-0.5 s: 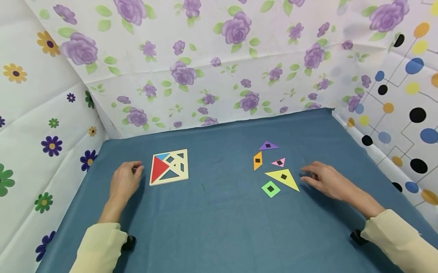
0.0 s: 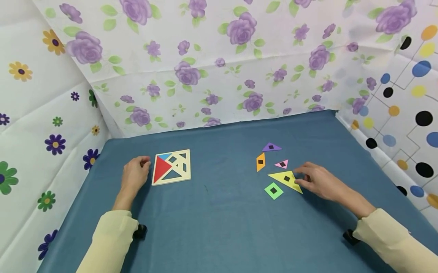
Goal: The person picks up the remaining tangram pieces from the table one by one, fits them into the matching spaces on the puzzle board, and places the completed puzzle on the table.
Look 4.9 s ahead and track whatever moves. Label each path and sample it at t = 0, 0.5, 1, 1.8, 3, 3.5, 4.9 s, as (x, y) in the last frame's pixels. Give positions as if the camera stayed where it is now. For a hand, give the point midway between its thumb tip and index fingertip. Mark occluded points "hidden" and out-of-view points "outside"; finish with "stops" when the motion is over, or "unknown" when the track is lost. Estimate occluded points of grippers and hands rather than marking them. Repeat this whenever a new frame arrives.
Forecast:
square wooden tangram puzzle board: (172, 167) (172, 167) (172, 167) (172, 167) (183, 173) (192, 177) (218, 185)
left hand: (148, 159) (151, 154) (154, 153) (155, 155) (163, 161) (173, 164) (197, 171)
right hand: (289, 177) (283, 175) (282, 176) (280, 177) (286, 176) (287, 175) (290, 174)

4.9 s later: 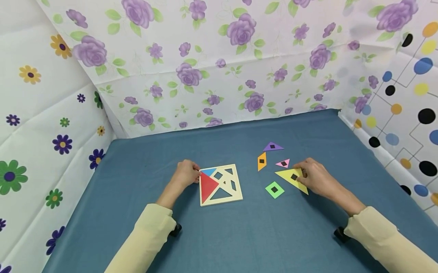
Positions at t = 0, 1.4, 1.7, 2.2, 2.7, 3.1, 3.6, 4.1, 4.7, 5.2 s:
large yellow triangle piece: (294, 178) (294, 178) (293, 178) (293, 180) (294, 180) (295, 181) (294, 180) (293, 178) (303, 173) (304, 167)
right hand: (291, 173) (291, 171) (291, 172) (289, 174) (291, 174) (293, 175) (294, 176) (294, 175) (303, 168) (306, 163)

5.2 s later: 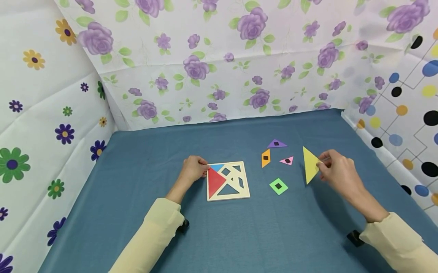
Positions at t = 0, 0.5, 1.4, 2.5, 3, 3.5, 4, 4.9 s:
large yellow triangle piece: (310, 165) (305, 161) (281, 161) (247, 170) (237, 175) (234, 181) (231, 187) (227, 190)
right hand: (312, 161) (307, 157) (280, 155) (244, 162) (235, 166) (231, 170) (227, 175) (222, 177)

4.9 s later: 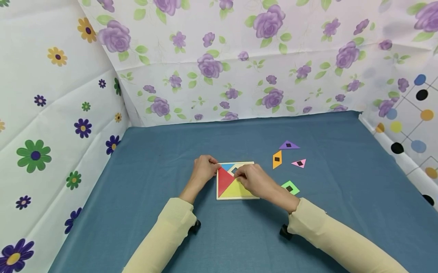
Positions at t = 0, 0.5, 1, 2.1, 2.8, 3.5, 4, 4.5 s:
right hand: (233, 177) (233, 178) (233, 178) (232, 182) (232, 184) stops

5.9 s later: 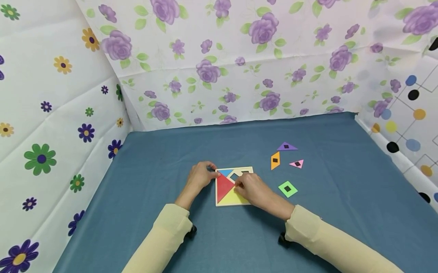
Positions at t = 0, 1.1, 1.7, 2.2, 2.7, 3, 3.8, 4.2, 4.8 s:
right hand: (231, 187) (257, 177) (272, 174) (287, 170) (285, 160) (280, 157) (271, 158) stops

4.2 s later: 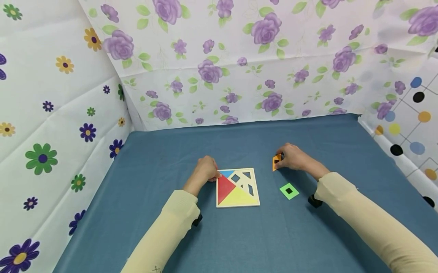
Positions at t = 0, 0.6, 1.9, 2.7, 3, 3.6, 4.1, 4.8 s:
orange parallelogram piece: (276, 162) (277, 162) (279, 164) (277, 169) (276, 171) (274, 170) (273, 172) (270, 171)
right hand: (271, 161) (270, 161) (277, 161) (279, 165) (278, 167) (275, 166) (273, 169) (265, 167)

